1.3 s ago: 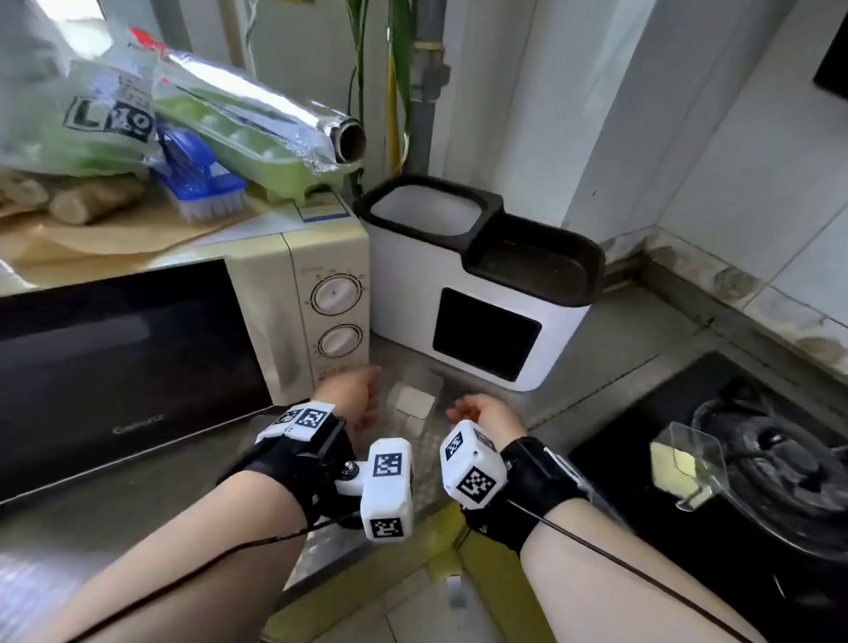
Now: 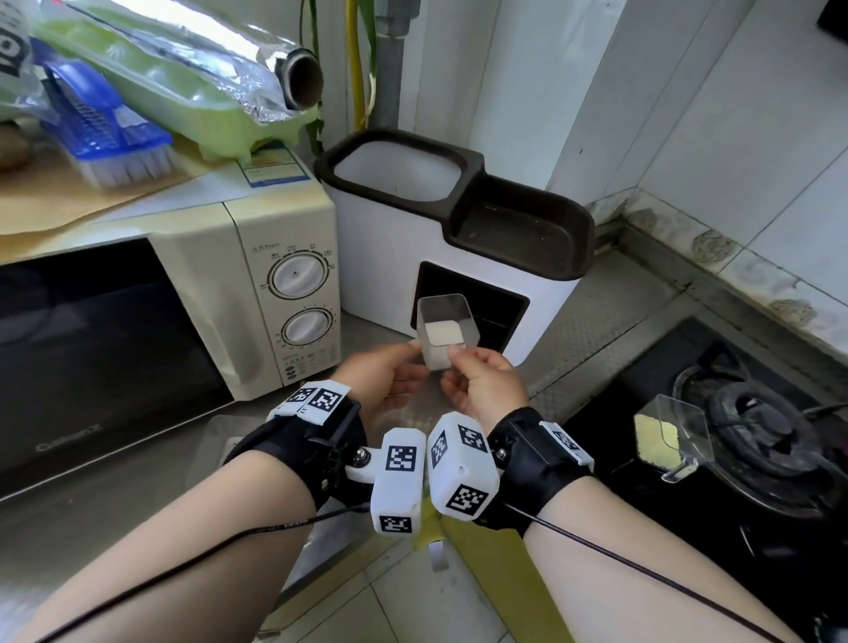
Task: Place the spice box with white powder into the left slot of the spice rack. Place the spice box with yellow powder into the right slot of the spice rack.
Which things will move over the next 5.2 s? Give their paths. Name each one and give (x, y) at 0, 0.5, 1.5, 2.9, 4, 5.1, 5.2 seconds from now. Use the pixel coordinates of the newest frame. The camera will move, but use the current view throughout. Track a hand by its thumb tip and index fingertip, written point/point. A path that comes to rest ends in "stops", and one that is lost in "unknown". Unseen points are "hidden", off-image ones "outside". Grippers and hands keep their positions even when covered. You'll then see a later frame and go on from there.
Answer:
clear spice box with white powder: (447, 329) (439, 298) (449, 287) stops
clear spice box with yellow powder: (672, 436) (672, 436) (672, 436) (684, 434) (500, 334) (494, 304) (494, 304)
left hand: (421, 341)/(430, 352) (412, 316)/(420, 308) (414, 315)/(421, 300) (628, 416)/(631, 406) (475, 353)/(484, 354) (416, 334)/(431, 335) (415, 335)/(430, 337)
right hand: (447, 350)/(456, 355) (433, 320)/(438, 326) (434, 322)/(458, 292) (658, 445)/(650, 460) (501, 346)/(505, 357) (463, 334)/(495, 317) (463, 334)/(489, 322)

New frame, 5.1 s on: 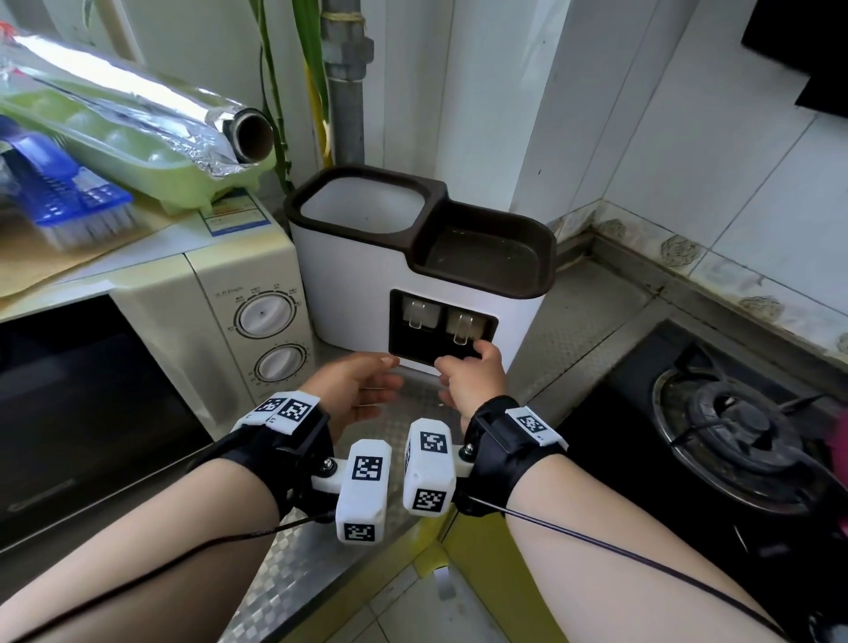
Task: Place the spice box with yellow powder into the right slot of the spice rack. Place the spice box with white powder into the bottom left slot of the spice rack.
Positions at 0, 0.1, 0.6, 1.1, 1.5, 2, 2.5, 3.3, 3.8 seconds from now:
clear spice box with white powder: hidden hidden hidden (209, 517) (240, 500) (284, 467) (397, 376) (408, 351) (412, 340)
left hand: (388, 362)/(403, 362) (386, 363)/(402, 363) (311, 402)/(324, 392) (153, 561)/(154, 531) (218, 549)/(183, 497) (261, 508)/(269, 493) (350, 421)/(360, 407) (347, 392)/(359, 379) (340, 396)/(351, 386)
right hand: (435, 357)/(468, 338) (435, 357)/(462, 343) (366, 402)/(372, 393) (261, 526)/(268, 512) (254, 560)/(246, 541) (290, 492)/(300, 498) (391, 389)/(397, 395) (394, 358)/(400, 373) (388, 366)/(414, 339)

